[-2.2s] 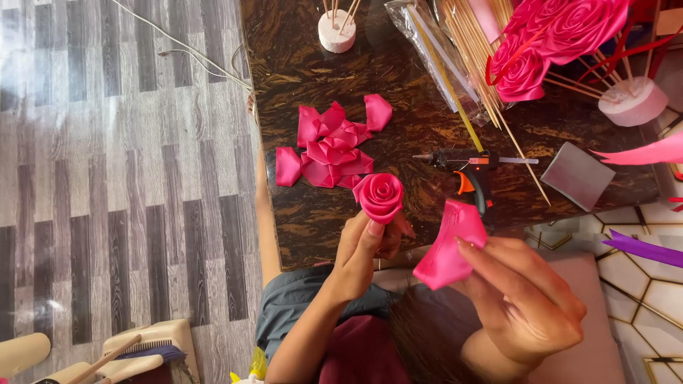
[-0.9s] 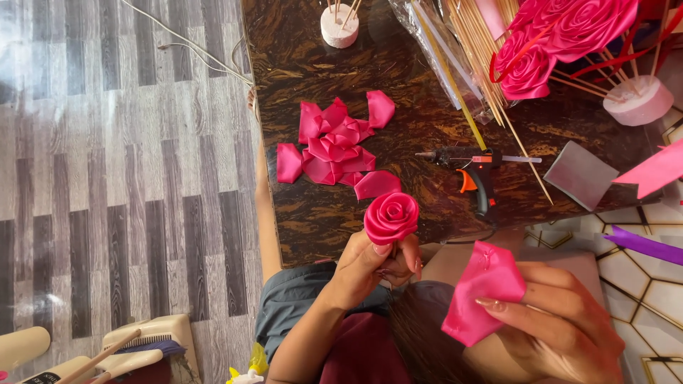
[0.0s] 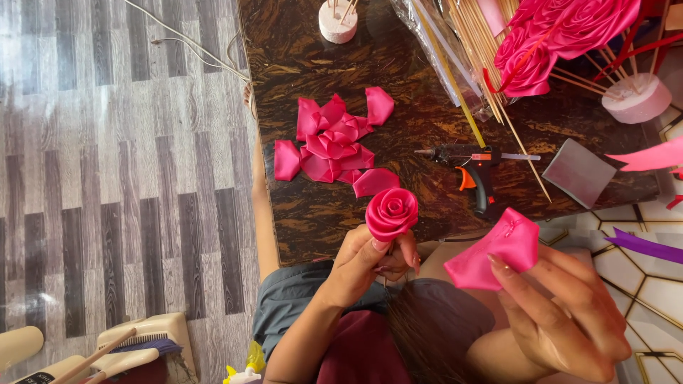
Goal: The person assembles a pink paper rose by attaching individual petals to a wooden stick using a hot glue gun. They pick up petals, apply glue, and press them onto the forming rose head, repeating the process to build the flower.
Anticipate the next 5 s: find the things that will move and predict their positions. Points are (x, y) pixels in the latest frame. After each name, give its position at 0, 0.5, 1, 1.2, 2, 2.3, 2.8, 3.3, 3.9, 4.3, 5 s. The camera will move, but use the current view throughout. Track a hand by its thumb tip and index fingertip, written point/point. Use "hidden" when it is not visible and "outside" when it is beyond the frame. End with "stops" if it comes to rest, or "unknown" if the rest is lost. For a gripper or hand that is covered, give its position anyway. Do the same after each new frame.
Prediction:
pink ribbon rose on a wooden stick: (392, 213) (392, 213) (390, 211) (388, 206) (393, 204) (405, 208) (423, 213) (424, 218) (434, 271) (434, 273) (430, 287)
folded pink ribbon petal: (495, 254) (494, 271) (502, 229) (494, 224) (503, 248) (500, 256) (512, 256) (480, 261) (476, 277) (476, 279) (474, 288)
left hand: (382, 241)/(415, 262) (383, 240)/(415, 259) (383, 236)/(412, 258) (382, 230)/(410, 253) (385, 228)/(413, 252) (395, 231)/(421, 254) (407, 233)/(433, 260) (407, 238)/(437, 255) (432, 317)/(433, 269) (421, 294)/(422, 268) (415, 281)/(427, 269)
right hand: (502, 284)/(502, 267) (501, 270)/(510, 275) (516, 243)/(512, 238) (502, 243)/(507, 228) (506, 254)/(518, 253) (496, 265)/(514, 261) (506, 259)/(538, 263) (482, 268)/(500, 254) (473, 261)/(487, 274) (475, 264)/(486, 277) (467, 287)/(482, 284)

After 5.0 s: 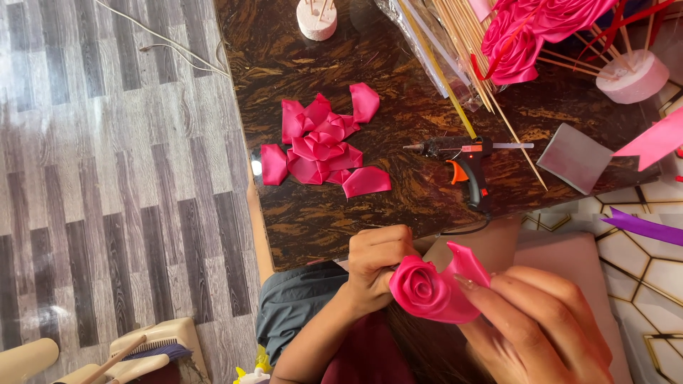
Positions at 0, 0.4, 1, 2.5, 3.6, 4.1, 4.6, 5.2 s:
pink ribbon rose on a wooden stick: (418, 287) (421, 283) (413, 294) (438, 333) (445, 327) (450, 326) (454, 331) (457, 336)
folded pink ribbon petal: (461, 287) (459, 288) (454, 293) (466, 318) (465, 309) (466, 308) hidden hidden
left hand: (400, 283)/(417, 268) (407, 281)/(418, 267) (417, 264)/(410, 273) (412, 326)/(403, 280) (412, 321)/(404, 279) (418, 324)/(405, 280) (423, 327)/(411, 283) (422, 327)/(415, 288)
right hand: (455, 286)/(469, 283) (448, 288)/(467, 288) (441, 310)/(469, 298) (492, 335)/(501, 287) (478, 328)/(481, 297) (479, 316)/(478, 290) (482, 316)/(470, 297) (491, 328)/(468, 305)

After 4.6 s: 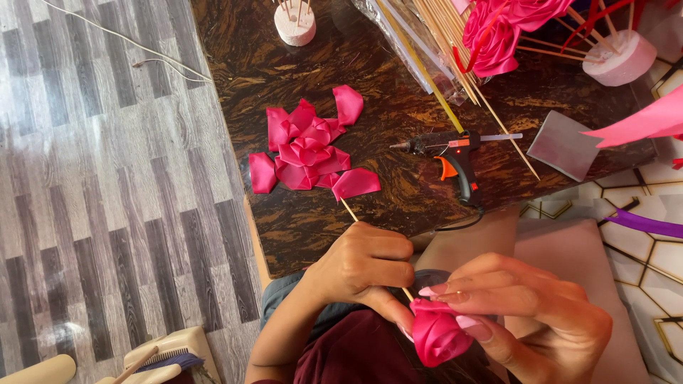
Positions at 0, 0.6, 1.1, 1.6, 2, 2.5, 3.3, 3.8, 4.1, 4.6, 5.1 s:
pink ribbon rose on a wooden stick: (439, 333) (441, 339) (431, 336) (418, 346) (410, 358) (413, 344) (422, 338) (424, 347) (428, 341) (419, 339) (425, 326)
left hand: (409, 330)/(398, 285) (407, 331)/(403, 290) (398, 315)/(400, 299) (398, 318)/(387, 304) (411, 321)/(374, 313) (423, 308)/(383, 307) (424, 306)/(387, 300) (404, 296)/(379, 294) (420, 300)/(376, 297) (388, 313)/(409, 296) (396, 299)/(413, 286)
right hand: (464, 317)/(451, 299) (470, 331)/(448, 307) (477, 320)/(450, 286) (462, 325)/(460, 309) (517, 382)/(443, 351) outside/(441, 369) (447, 373)/(416, 335) (451, 375)/(429, 340) (451, 367)/(452, 349) (438, 360)/(430, 341) (452, 357)/(437, 330)

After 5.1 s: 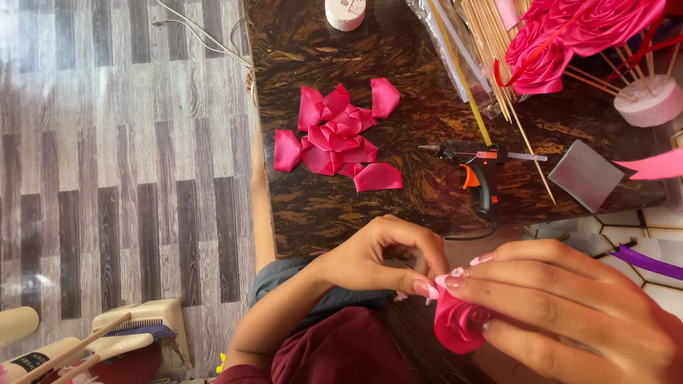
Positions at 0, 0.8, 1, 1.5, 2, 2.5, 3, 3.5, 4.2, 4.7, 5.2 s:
pink ribbon rose on a wooden stick: (460, 322) (461, 329) (461, 335) (454, 322) (450, 325) (454, 334) (458, 341) (454, 317) (449, 314) (446, 321) (444, 321)
left hand: (429, 293)/(443, 283) (428, 312)/(437, 290) (431, 313)/(439, 294) (424, 299)/(425, 294) (413, 321)/(421, 299) (400, 329)/(418, 312) (405, 329)/(425, 319) (411, 307)/(423, 298) (405, 305)/(420, 296) (404, 300)/(415, 297) (397, 306)/(411, 299)
right hand: (497, 353)/(478, 326) (494, 352)/(471, 333) (495, 354)/(468, 301) (486, 350)/(462, 324) (472, 354)/(452, 320) (499, 366)/(460, 306) (501, 372)/(466, 314) (516, 368)/(467, 327) (494, 357)/(457, 325) (477, 351)/(455, 327) (452, 356)/(454, 326)

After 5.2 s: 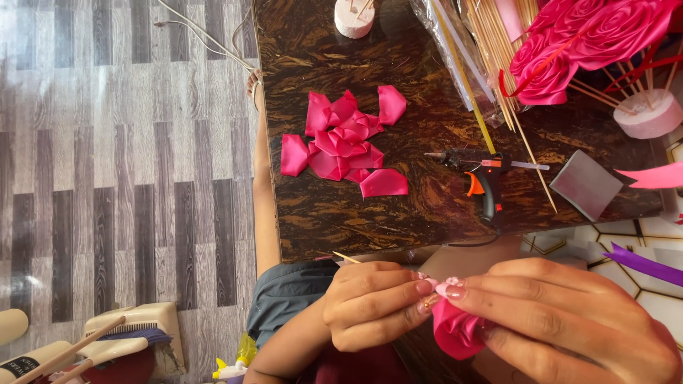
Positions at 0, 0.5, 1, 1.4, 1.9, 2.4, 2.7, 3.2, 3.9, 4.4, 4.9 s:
pink ribbon rose on a wooden stick: (460, 327) (462, 328) (466, 306) (462, 247) (461, 251) (460, 278) (459, 287) (469, 294) (467, 247) (457, 230) (433, 206)
left hand: (412, 312)/(426, 304) (420, 309)/(431, 301) (425, 301)/(434, 287) (433, 257)/(424, 248) (431, 260)/(423, 250) (424, 278)/(425, 267) (419, 286)/(426, 272) (429, 292)/(434, 281) (440, 254)/(434, 242) (437, 249)/(428, 234) (430, 235)/(411, 217)
right hand: (470, 362)/(472, 333) (499, 360)/(475, 331) (511, 365)/(493, 328) (478, 264)/(482, 267) (475, 264)/(477, 270) (473, 300)/(471, 293) (488, 306)/(477, 297) outside/(484, 310) (475, 260)/(491, 273) (461, 239)/(470, 254) (455, 235)/(445, 223)

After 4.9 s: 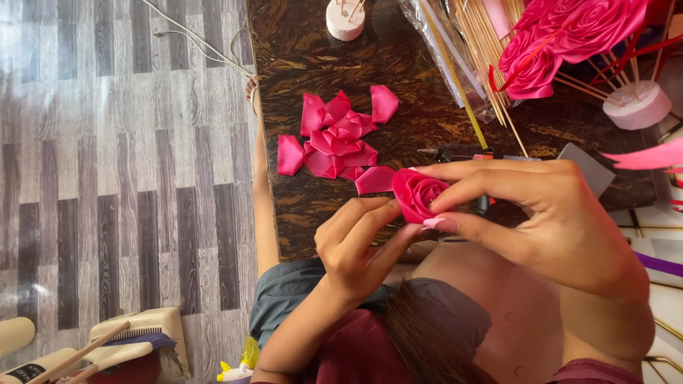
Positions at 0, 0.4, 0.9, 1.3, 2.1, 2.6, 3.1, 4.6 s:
pink ribbon rose on a wooden stick: (420, 196) (410, 201) (425, 257) (436, 298) (443, 310) (445, 308) (435, 331) (458, 210)
left hand: (419, 225)/(400, 208) (403, 215)/(392, 212) (414, 247)/(408, 228) (410, 277)/(422, 261) (420, 286)/(430, 274) (421, 277)/(433, 276) (417, 293)/(430, 293) (428, 248)/(422, 240)
right hand: (441, 222)/(431, 211) (440, 219)/(422, 215) (442, 289)/(434, 270) (450, 337)/(433, 308) (480, 325)/(485, 279) (462, 339)/(454, 286) (494, 338)/(476, 302) (410, 274)/(413, 277)

